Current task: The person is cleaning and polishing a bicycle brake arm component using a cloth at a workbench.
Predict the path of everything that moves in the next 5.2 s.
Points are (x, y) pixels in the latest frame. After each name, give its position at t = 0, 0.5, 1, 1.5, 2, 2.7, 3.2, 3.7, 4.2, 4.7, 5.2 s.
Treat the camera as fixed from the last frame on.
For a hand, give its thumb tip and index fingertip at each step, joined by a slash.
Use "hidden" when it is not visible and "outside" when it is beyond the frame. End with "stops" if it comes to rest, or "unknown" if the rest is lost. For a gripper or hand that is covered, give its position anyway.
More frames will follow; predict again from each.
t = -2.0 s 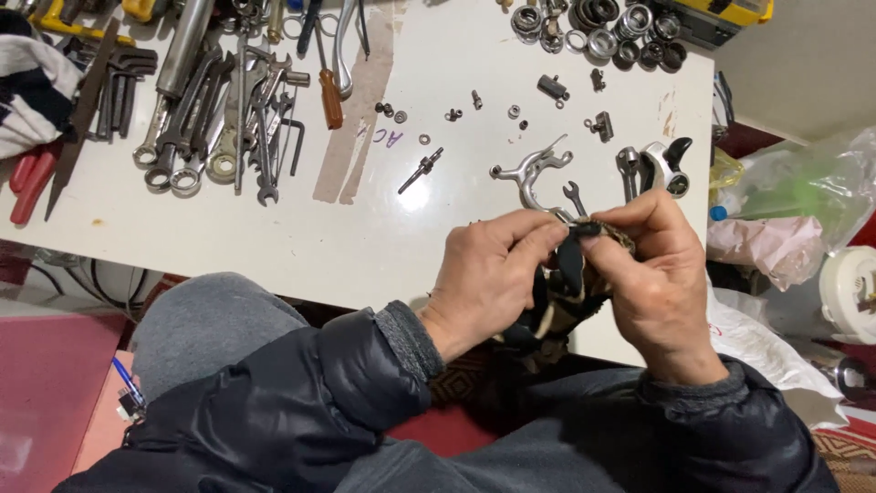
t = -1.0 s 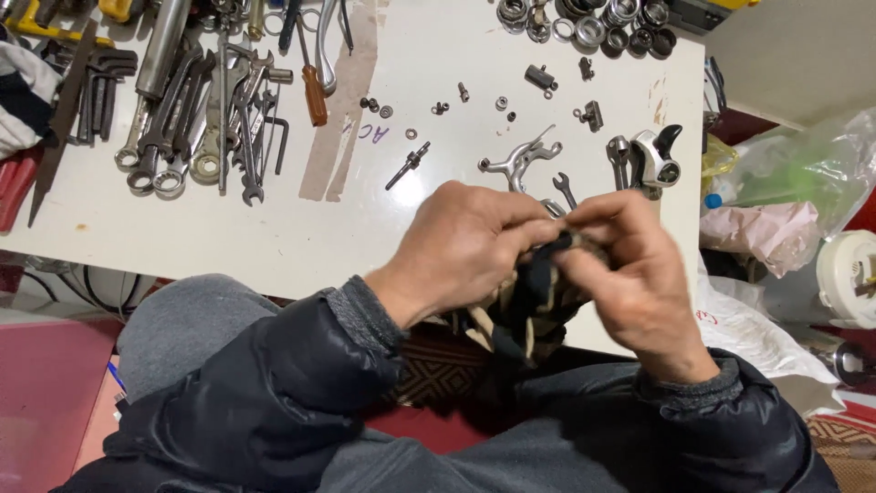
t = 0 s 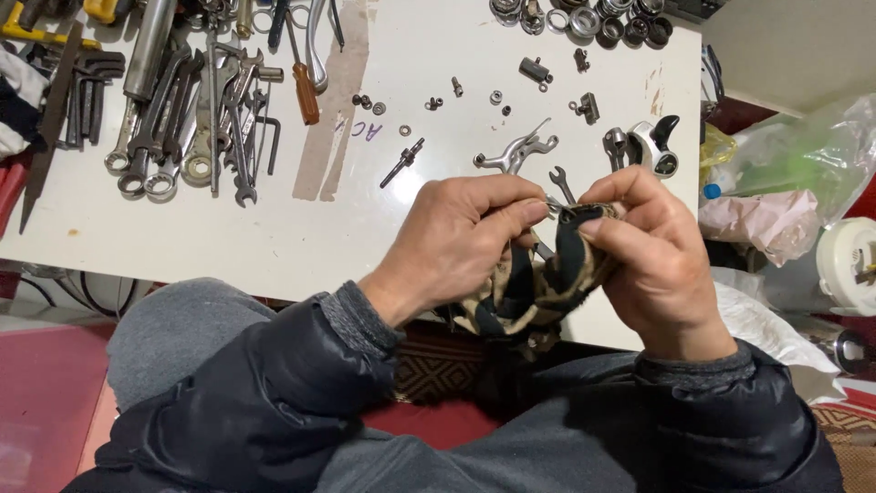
thin wire brake spring: (556, 207) (546, 195) (555, 206) (550, 207) (541, 182) (547, 197) (551, 205) (558, 196) (550, 167) (545, 185) (545, 183)
left hand: (537, 198)/(556, 203) (529, 192)/(539, 214) (543, 205)/(553, 224) (531, 193)/(549, 210) (525, 177)/(534, 207) (531, 197)/(549, 189) (540, 213)/(560, 204) (540, 201)/(563, 183) (532, 171)/(515, 139) (558, 211)/(554, 227) (550, 208)/(561, 199)
right hand: (586, 231)/(587, 202) (579, 209)/(580, 195) (584, 230)/(560, 245) (582, 227)/(556, 235) (582, 212)/(569, 201) (588, 216)/(567, 223) (583, 211)/(567, 227) (614, 233)/(594, 253) (586, 226)/(589, 234) (552, 251)/(547, 249) (561, 251)/(561, 246)

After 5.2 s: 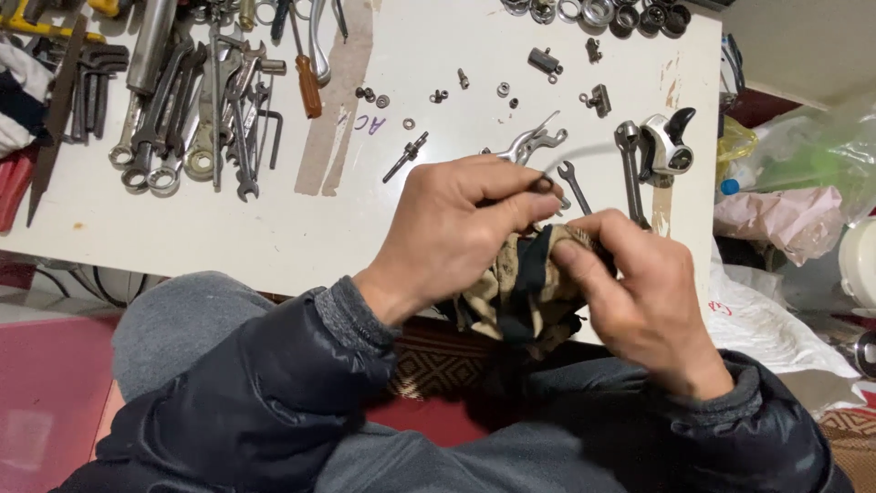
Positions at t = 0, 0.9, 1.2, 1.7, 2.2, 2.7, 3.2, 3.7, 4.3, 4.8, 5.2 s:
black and tan patterned cloth: (523, 288) (546, 278) (550, 281) (548, 281) (538, 276) (545, 287) (540, 275) (534, 289) (523, 304) (536, 300) (542, 281)
thin wire brake spring: (545, 179) (551, 214) (560, 212) (557, 214) (541, 184) (546, 202) (542, 193) (544, 224) (550, 220) (555, 216) (559, 213)
left hand: (551, 205)/(562, 196) (543, 224)/(557, 231) (554, 236)/(564, 217) (549, 227)/(566, 217) (521, 206)/(532, 207) (530, 210)/(544, 198) (530, 209)/(538, 208) (539, 227)/(540, 227) (546, 252)/(501, 256) (533, 253)/(535, 268) (547, 210)/(561, 206)
right hand: (562, 249)/(563, 243) (593, 217)/(590, 202) (626, 209)/(620, 211) (605, 212)/(605, 229) (634, 205)/(630, 196) (606, 212)/(587, 229) (627, 196)/(623, 178) (567, 240)/(554, 241) (546, 266)/(539, 244) (556, 268)/(558, 258) (584, 222)/(576, 214)

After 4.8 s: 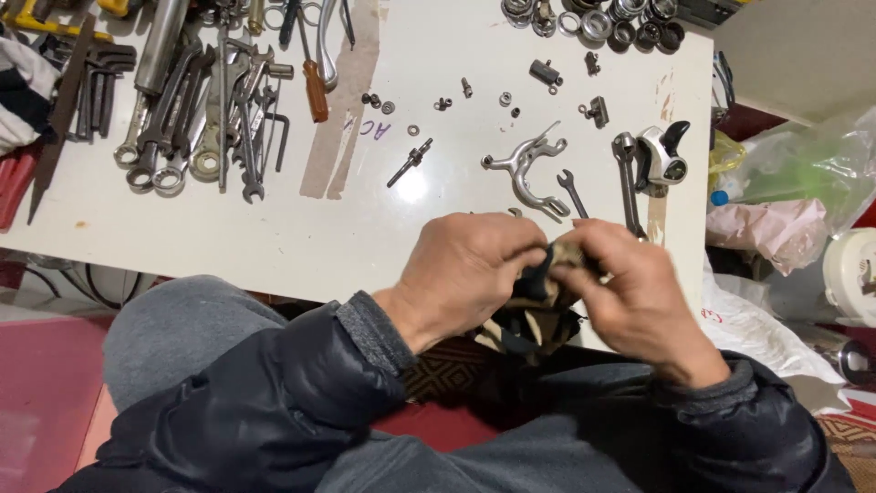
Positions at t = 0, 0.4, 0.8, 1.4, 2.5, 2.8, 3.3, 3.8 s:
black and tan patterned cloth: (537, 301) (543, 282) (523, 317) (537, 270) (557, 269) (569, 261) (563, 269) (569, 274)
thin wire brake spring: (559, 219) (562, 216) (551, 189) (536, 155) (593, 197) (583, 205) (598, 214) (639, 201)
left hand: (536, 255)/(538, 270) (551, 213)/(564, 210) (533, 255)/(542, 255) (522, 183)/(523, 181) (544, 233)/(554, 240) (556, 233)/(555, 239) (561, 241)/(554, 252) (576, 242)/(590, 235)
right hand: (556, 270)/(558, 261) (586, 225)/(577, 217) (549, 257)/(541, 260) (619, 184)/(595, 187) (591, 220)/(588, 208) (600, 221)/(582, 204) (593, 231)/(584, 212) (612, 236)/(608, 209)

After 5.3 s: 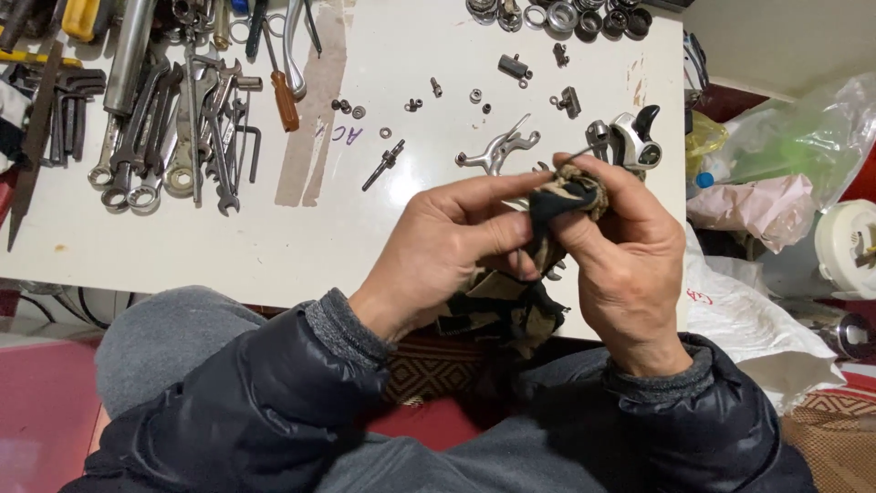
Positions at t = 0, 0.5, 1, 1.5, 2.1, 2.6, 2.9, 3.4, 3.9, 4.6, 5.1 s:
black and tan patterned cloth: (534, 267) (543, 254) (536, 261) (530, 261) (526, 276) (528, 291) (523, 290) (523, 292) (524, 292) (527, 271) (524, 296)
thin wire brake spring: (558, 170) (547, 171) (536, 173) (527, 166) (527, 176) (538, 190) (532, 182) stops
left hand: (531, 227)/(551, 176) (537, 239)/(553, 196) (520, 210)/(542, 182) (522, 218)/(539, 171) (512, 221)/(533, 178) (519, 233)/(543, 194) (510, 227)/(532, 183) (516, 224)/(536, 183) (515, 223)/(528, 181) (512, 215)/(532, 177) (506, 224)/(530, 178)
right hand: (557, 208)/(573, 163) (556, 202)/(567, 193) (580, 197)/(604, 175) (553, 210)/(567, 184) (543, 203)/(544, 191) (542, 211)/(548, 208) (535, 217)/(541, 216) (538, 214)/(541, 208) (532, 216)/(536, 212) (567, 207)/(573, 185) (531, 225)/(534, 221)

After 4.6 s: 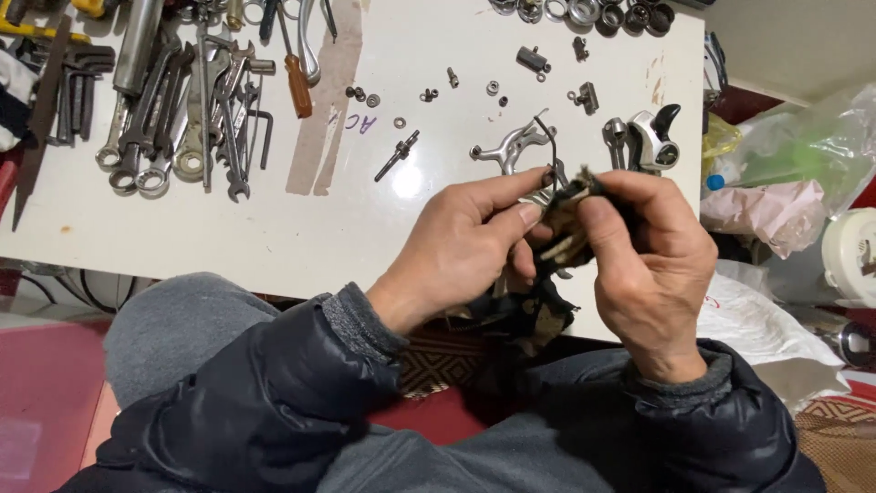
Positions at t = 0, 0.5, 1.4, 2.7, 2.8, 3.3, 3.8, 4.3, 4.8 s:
black and tan patterned cloth: (547, 267) (543, 293) (544, 294) (547, 272) (549, 272) (555, 274) (557, 271) (537, 279) (546, 278)
thin wire brake spring: (552, 173) (552, 176) (551, 172) (553, 225) (563, 192) (583, 208) (563, 184) (546, 228) (570, 196)
left hand: (534, 209)/(554, 171) (527, 218)/(553, 172) (538, 229)/(565, 173) (554, 244)/(558, 181) (552, 239)/(562, 174) (557, 250)/(566, 208) (551, 245)/(549, 198) (522, 252)/(533, 218) (550, 256)/(546, 223)
right hand: (593, 203)/(599, 181) (553, 220)/(556, 216) (557, 191)/(562, 195) (586, 181)/(607, 181) (607, 176)/(624, 168) (610, 180)/(626, 162) (563, 205)/(598, 202) (555, 225)/(581, 185) (575, 211)/(604, 171)

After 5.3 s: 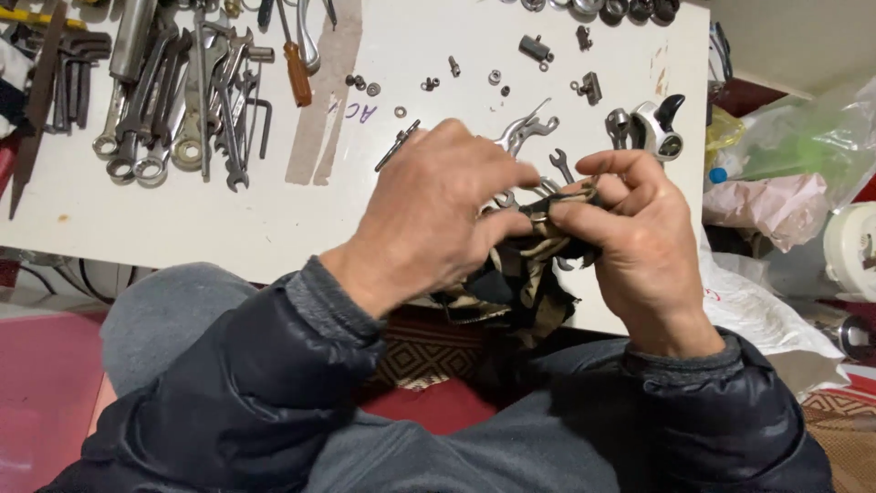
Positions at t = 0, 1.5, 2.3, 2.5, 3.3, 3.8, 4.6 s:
black and tan patterned cloth: (523, 271) (523, 271) (510, 283) (513, 281) (518, 292) (513, 255) (513, 262)
thin wire brake spring: (545, 210) (577, 186) (546, 163) (540, 158) (544, 204) (494, 185) (495, 174)
left hand: (531, 230)/(535, 174) (547, 174)/(535, 195) (541, 177)/(546, 181) (537, 177)/(538, 191) (528, 208)/(524, 221) (489, 153)/(493, 163) (495, 148)/(497, 153)
right hand: (554, 208)/(585, 168) (553, 211)/(581, 182) (521, 230)/(544, 215) (526, 226)/(555, 206) (511, 252)/(530, 204) (625, 165)/(648, 139) (565, 207)/(574, 181)

